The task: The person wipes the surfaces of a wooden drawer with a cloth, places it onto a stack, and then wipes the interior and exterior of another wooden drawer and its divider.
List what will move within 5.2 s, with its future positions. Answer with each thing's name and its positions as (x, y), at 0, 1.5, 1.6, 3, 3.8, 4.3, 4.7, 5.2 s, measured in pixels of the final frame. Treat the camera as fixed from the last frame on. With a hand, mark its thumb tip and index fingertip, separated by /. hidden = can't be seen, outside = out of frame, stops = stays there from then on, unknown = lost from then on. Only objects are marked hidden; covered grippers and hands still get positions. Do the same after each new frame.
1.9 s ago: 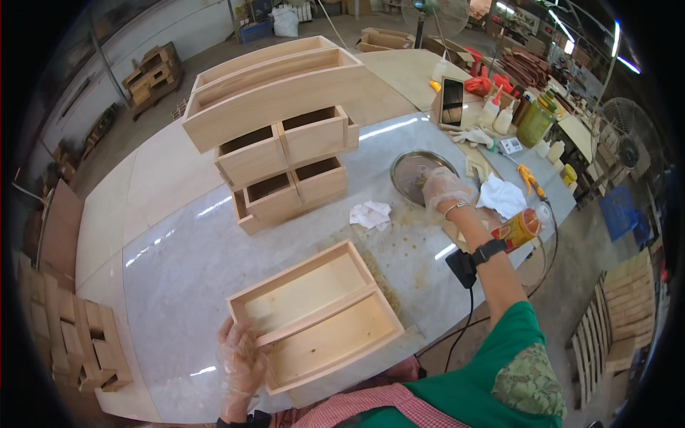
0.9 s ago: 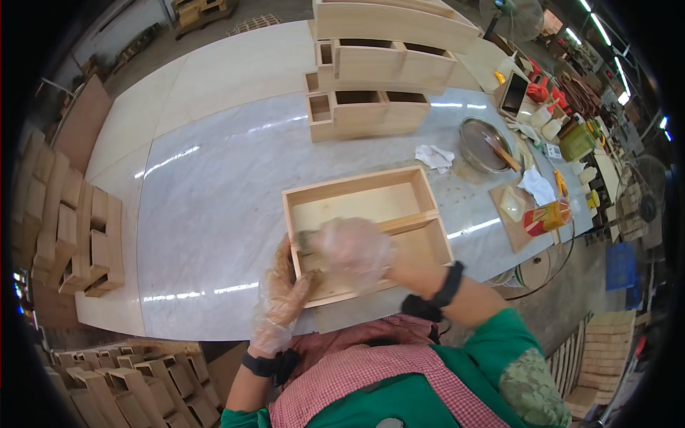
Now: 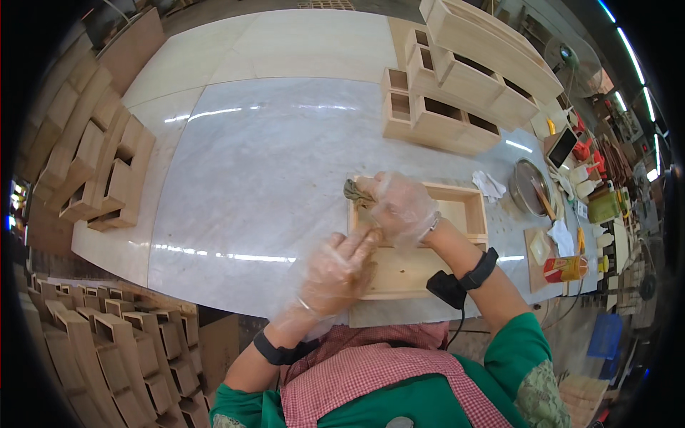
small greenish wiping cloth: (356, 193) (474, 188) (474, 190) (478, 244) (468, 281) (469, 279) (355, 287) (357, 291)
left hand: (367, 263)/(371, 230) (367, 245)/(369, 233) (367, 244)/(369, 233) (364, 239)/(365, 228) (361, 238)/(360, 226) (362, 237)/(362, 225) (362, 239)/(358, 211) (363, 302)/(345, 261)
right hand: (369, 207)/(360, 196) (478, 197)/(478, 192) (479, 199)/(479, 194) (483, 261)/(482, 247) (466, 299)/(466, 285) (470, 292)/(468, 281) (372, 301)/(361, 288) (371, 304)/(360, 295)

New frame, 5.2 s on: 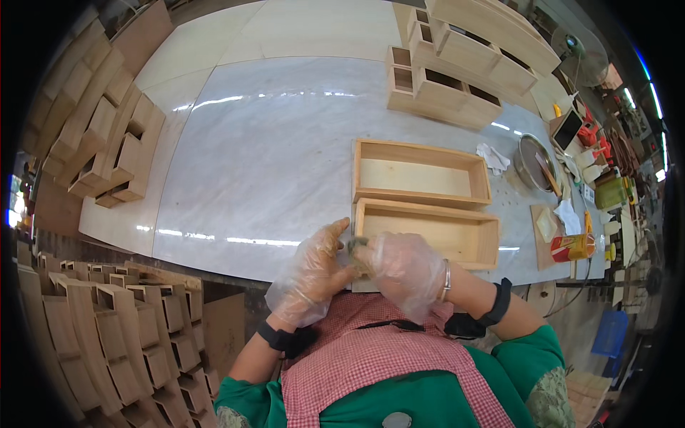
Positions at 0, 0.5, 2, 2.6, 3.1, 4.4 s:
long narrow wooden drawer: (428, 232) (427, 229) (430, 222) (411, 225) (423, 229) (415, 228)
small greenish wiping cloth: (359, 253) (355, 257) (479, 225) (424, 215) (445, 211) (430, 231)
left hand: (366, 266)/(347, 224) (362, 263)/(349, 227) (369, 217)/(360, 210) (340, 209)/(346, 213) (350, 197)/(361, 206) (335, 198)/(347, 198)
right hand: (373, 266)/(362, 257) (371, 277)/(363, 264) (489, 236)/(479, 222) (429, 241)/(430, 237) (448, 228)/(452, 226) (438, 250)/(437, 233)

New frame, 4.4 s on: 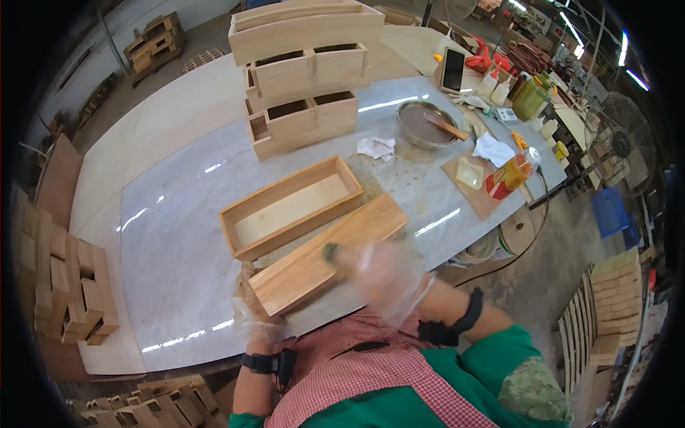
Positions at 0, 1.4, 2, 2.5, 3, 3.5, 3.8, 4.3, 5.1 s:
long narrow wooden drawer: (330, 255) (339, 252) (333, 249) (338, 245) (337, 252) (333, 255) (331, 255) (318, 255) (362, 222)
small greenish wiping cloth: (334, 255) (295, 260) (247, 299) (264, 286) (339, 249) (346, 242) (358, 242) (384, 231) (338, 241)
left hand: (244, 267)/(258, 260) (256, 258)/(281, 256) (266, 274)/(270, 261) (253, 262)/(282, 267) (252, 259)/(274, 264) (246, 263)/(268, 262) (248, 267)/(265, 263) (232, 260)/(244, 255) (381, 270)/(355, 197)
right hand: (351, 268)/(342, 253) (312, 269)/(305, 264) (282, 313)/(269, 302) (287, 309)/(280, 298) (348, 269)/(343, 261) (368, 251)/(362, 246) (374, 251)/(372, 245) (401, 254)/(389, 249) (379, 261)/(367, 249)

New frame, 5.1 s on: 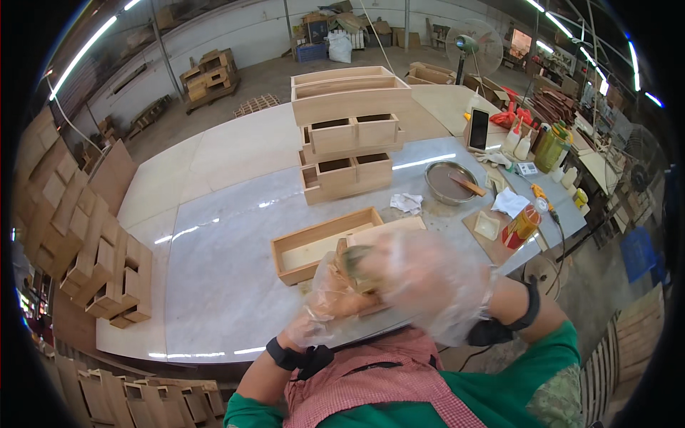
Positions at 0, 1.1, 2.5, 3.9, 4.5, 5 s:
long narrow wooden drawer: (380, 257) (370, 265) (369, 245) (358, 281) (346, 297) (371, 280)
small greenish wiping cloth: (359, 264) (345, 225) (392, 240) hidden (467, 191) (331, 289)
left hand: (392, 295)/(376, 238) (391, 296)/(373, 242) (384, 280)/(355, 233) (381, 304)/(364, 259) (312, 336)/(284, 296) (337, 327)/(321, 295)
right hand: (387, 282)/(378, 272) (374, 239)/(371, 232) (411, 261)/(400, 250) (456, 185)/(456, 186) (467, 198)/(466, 195) (344, 301)/(345, 294)

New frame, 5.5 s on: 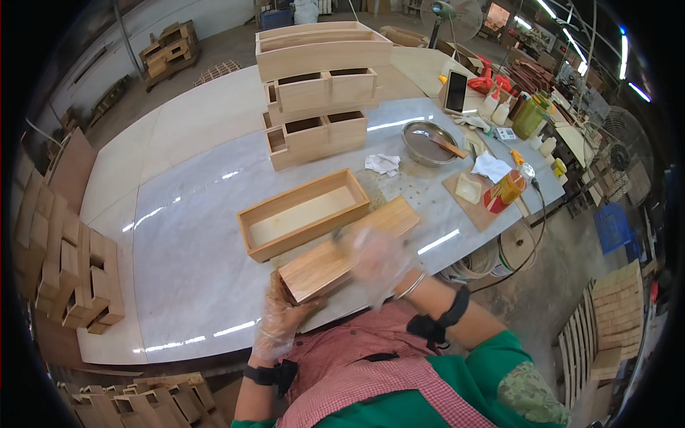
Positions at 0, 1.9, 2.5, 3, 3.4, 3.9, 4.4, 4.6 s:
long narrow wooden drawer: (349, 250) (350, 252) (341, 253) (342, 217) (341, 209) (345, 205) stops
small greenish wiping cloth: (342, 238) (371, 234) (440, 186) (356, 174) (315, 160) (332, 153) (334, 135) (364, 151)
left hand: (324, 301)/(301, 269) (330, 302)/(307, 269) (314, 305)/(287, 268) (353, 257)/(318, 183) (360, 237)/(340, 181) (361, 234)/(338, 183) (363, 234)/(335, 186) (362, 237)/(335, 188)
right hand: (360, 244)/(358, 238) (378, 260)/(375, 246) (443, 194)/(445, 186) (388, 191)/(377, 174) (350, 184)/(331, 170) (359, 174)/(346, 161) (354, 159)/(345, 149) (372, 183)/(362, 170)

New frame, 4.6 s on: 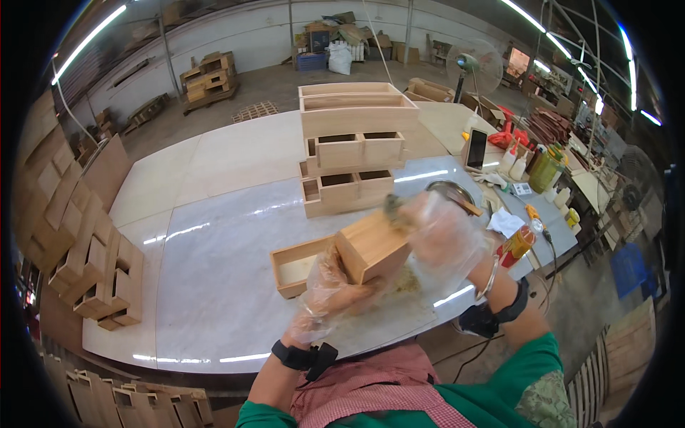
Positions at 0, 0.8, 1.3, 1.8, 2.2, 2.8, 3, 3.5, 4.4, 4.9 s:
long narrow wooden drawer: (375, 249) (348, 291) (357, 318) (375, 300) (379, 296) (369, 301) (367, 301) (373, 300) (383, 297) (352, 296)
small greenish wiping cloth: (395, 209) (401, 283) (404, 276) (337, 297) (311, 307) (379, 269) (413, 268) (355, 301) (453, 267) (427, 254)
left hand: (386, 281)/(367, 237) (339, 303)/(325, 286) (321, 356)/(290, 316) (345, 345)/(328, 306) (342, 348)/(324, 307) (345, 347)/(326, 305) (347, 345)/(328, 304) (353, 348)/(337, 304) (343, 342)/(316, 301) (303, 347)/(272, 287)
right hand: (399, 236)/(392, 224) (407, 290)/(408, 278) (407, 291)/(408, 271) (349, 312)/(349, 301) (334, 323)/(331, 310) (375, 295)/(378, 289) (415, 284)/(417, 279) (363, 320)/(364, 314) (444, 274)/(441, 267) (428, 269)/(425, 256)

